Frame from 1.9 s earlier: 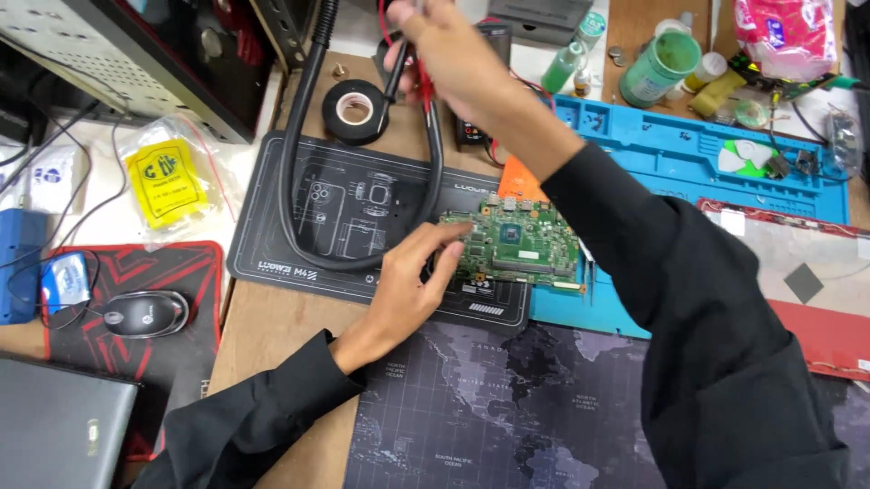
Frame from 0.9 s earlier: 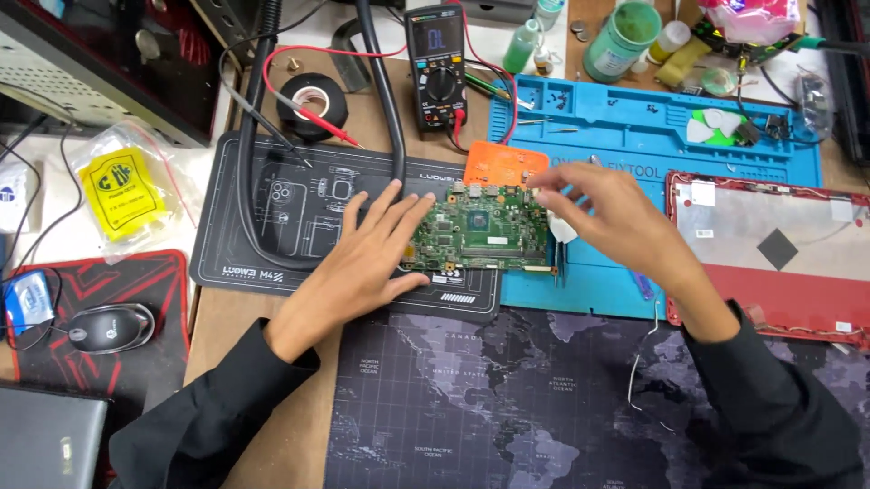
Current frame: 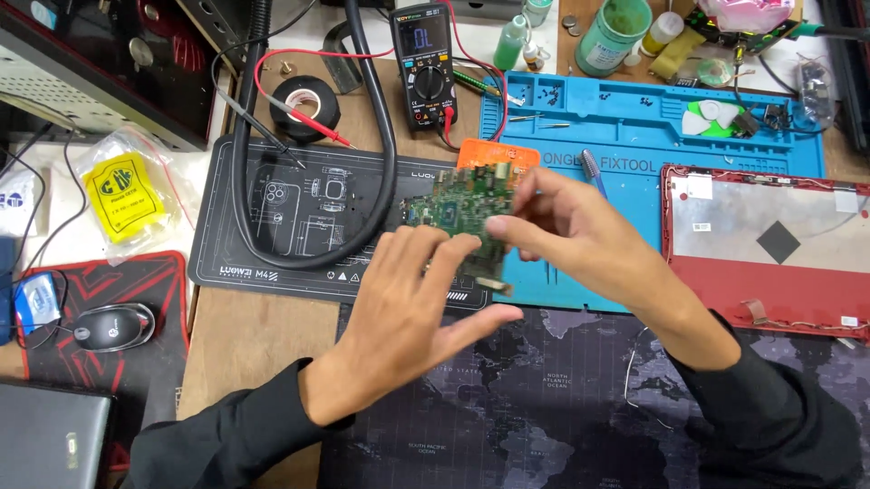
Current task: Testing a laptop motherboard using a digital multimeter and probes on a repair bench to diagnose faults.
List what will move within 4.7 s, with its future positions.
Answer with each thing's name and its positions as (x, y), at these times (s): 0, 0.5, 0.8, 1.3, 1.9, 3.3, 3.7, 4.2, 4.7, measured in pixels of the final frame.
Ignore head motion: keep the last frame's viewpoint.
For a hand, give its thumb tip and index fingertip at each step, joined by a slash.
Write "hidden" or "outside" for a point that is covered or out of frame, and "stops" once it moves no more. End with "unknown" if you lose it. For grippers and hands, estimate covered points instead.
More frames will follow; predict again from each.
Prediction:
green laptop motherboard: (462, 217) (368, 194) (376, 196) (452, 194) (480, 206) (476, 221) (473, 228) (458, 233) (458, 233)
red multimeter probe: (315, 125) (315, 125) (315, 125) (315, 125) (315, 125) (315, 125) (315, 125) (304, 123) (308, 106)
left hand: (520, 314)/(472, 245) (338, 222)/(325, 224) (312, 195)/(307, 197) (367, 230)/(372, 222) (388, 237)/(394, 229) (396, 258)/(403, 238) (352, 220)/(363, 206) (302, 172)/(296, 149) (271, 141)/(263, 114)
right hand: (492, 229)/(518, 220) (394, 277)/(425, 179) (383, 278)/(427, 204) (492, 261)/(508, 171) (514, 268)/(565, 175) (510, 279)/(526, 198) (503, 282)/(511, 200) (335, 161)/(343, 149) (310, 106)/(322, 99)

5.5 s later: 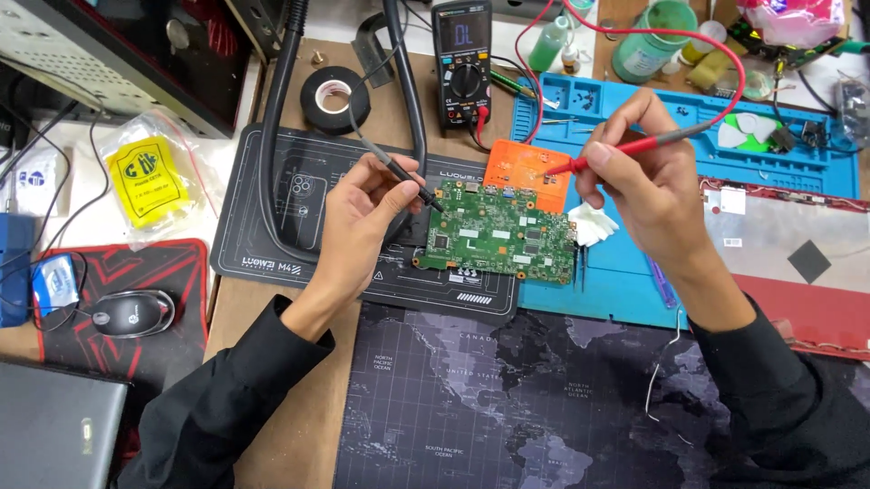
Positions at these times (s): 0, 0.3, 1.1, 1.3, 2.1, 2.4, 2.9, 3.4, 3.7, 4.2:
red multimeter probe: (623, 149) (608, 158) (518, 191) (511, 198) (506, 198) (506, 206) stops
black multimeter probe: (405, 177) (409, 177) (404, 184) (407, 187) (411, 190) (403, 189) (414, 196) stops
left hand: (413, 182)/(415, 166) (421, 185)/(417, 171) (430, 183)/(414, 174) (431, 183)/(417, 177) (434, 185)/(422, 180) (428, 187)/(415, 180) (436, 198)/(424, 190) stops
right hand: (591, 145)/(612, 144) (573, 158)/(557, 163) (493, 193)/(494, 185) (486, 196)/(486, 189) (484, 201)/(483, 195) (482, 208)/(479, 200) stops

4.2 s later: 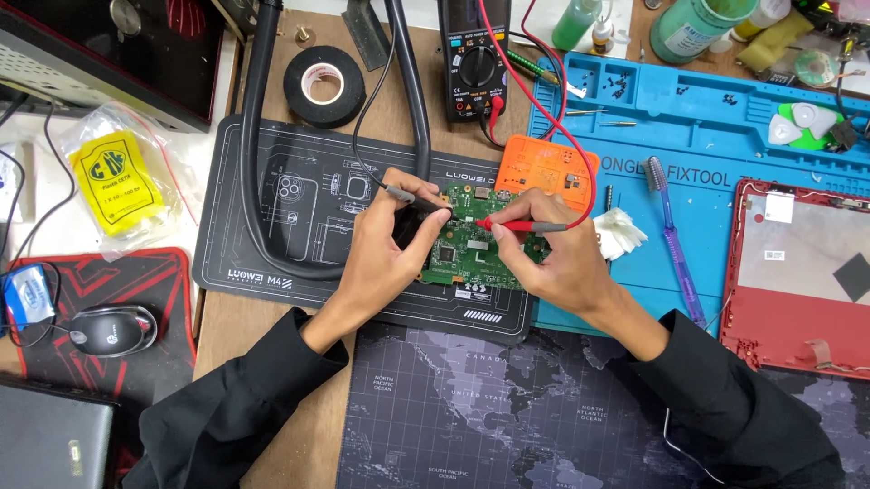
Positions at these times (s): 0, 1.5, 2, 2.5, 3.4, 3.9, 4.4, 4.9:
red multimeter probe: (521, 225) (518, 226) (521, 227) (519, 226) (570, 215) (663, 234) (664, 251) (662, 253)
black multimeter probe: (416, 201) (417, 198) (415, 199) (418, 199) (422, 197) (525, 216) (559, 222) (563, 230)
left hand: (443, 211)/(429, 203) (444, 209)/(429, 201) (441, 209)/(429, 202) (444, 210)/(431, 202) (450, 208)/(435, 197) (555, 240)/(549, 224) (583, 239)/(580, 229) (584, 246)/(582, 238)
right hand: (495, 225)/(492, 219) (495, 226)/(492, 220) (497, 226)/(495, 224) (494, 226)/(491, 221) (540, 221)/(535, 211) (641, 236)/(632, 230) (639, 254)/(632, 248) (634, 253)/(631, 246)

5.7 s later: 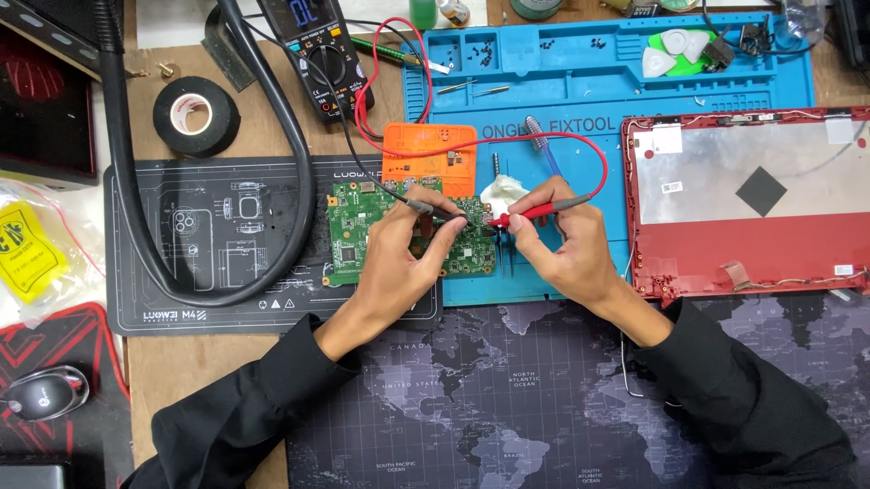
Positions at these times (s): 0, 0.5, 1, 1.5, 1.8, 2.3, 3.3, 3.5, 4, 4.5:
black multimeter probe: (438, 212) (437, 213) (439, 216) (420, 204) (428, 206) stops
left hand: (460, 222)/(458, 215) (459, 224)/(457, 217) (461, 223)/(461, 216) (448, 210)/(448, 198) stops
right hand: (515, 215)/(510, 211) (515, 215)/(510, 209) (512, 215)/(509, 209) (526, 201)/(521, 195) stops

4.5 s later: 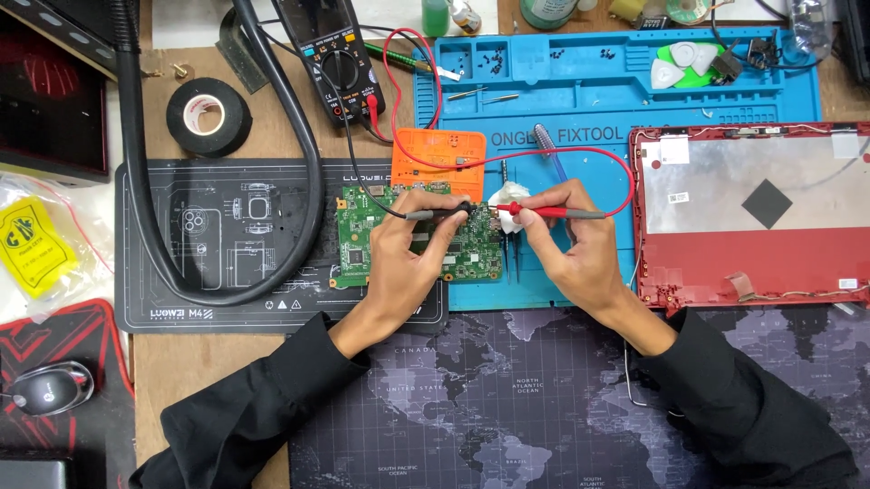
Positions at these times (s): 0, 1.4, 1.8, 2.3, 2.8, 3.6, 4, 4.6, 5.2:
red multimeter probe: (549, 212) (549, 213) (550, 213) (549, 212) (548, 212) (550, 214) (526, 213) (531, 220) (256, 340)
black multimeter probe: (439, 212) (438, 213) (439, 213) (439, 212) (438, 212) (417, 209) (387, 212) (410, 206) hidden
left hand: (460, 214)/(458, 206) (460, 216)/(458, 208) (463, 214)/(462, 206) (461, 214)/(462, 206) (463, 215)/(462, 207) (446, 209)/(444, 201) (414, 210)/(411, 201) (437, 210)/(439, 201) (362, 278)/(352, 259)
right hand: (526, 212)/(526, 204) (526, 213)/(526, 205) (526, 212)/(525, 205) (524, 213)/(524, 205) (525, 213)/(524, 205) (525, 213)/(525, 205) (519, 206)/(519, 198) (537, 196)/(516, 216) (376, 253)/(386, 235)

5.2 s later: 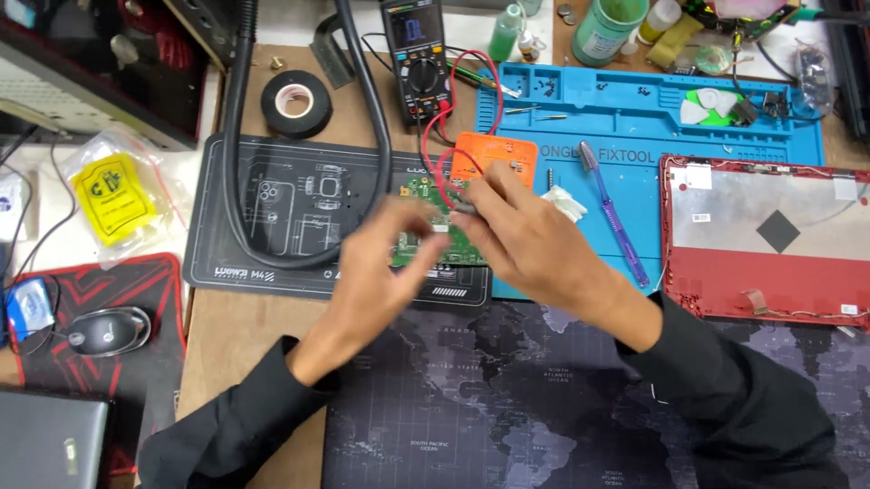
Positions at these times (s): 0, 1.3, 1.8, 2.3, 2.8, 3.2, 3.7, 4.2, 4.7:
red multimeter probe: (462, 206) (594, 28) (584, 88) (568, 86) stops
black multimeter probe: hidden (578, 33) (575, 51) (572, 68) (569, 85) stops
small white-capped bottle of amber liquid: (529, 45) (529, 45) (529, 45) (530, 44) (580, 49) (565, 144) (567, 37) (540, 27) (540, 27)
left hand: (445, 239)/(437, 222) outside (343, 46)/(355, 48) (416, 72)/(420, 42) (443, 156)/(454, 141) (440, 200)/(436, 173) (449, 199)/(442, 176) stops
right hand: (461, 218)/(468, 205) (569, 62)/(577, 33) (572, 97)/(547, 88) (531, 59)/(529, 25) (574, 61)/(588, 47) (558, 152)/(555, 125) (548, 51)/(562, 33) (568, 40)/(595, 21) (601, 33)/(622, 8)

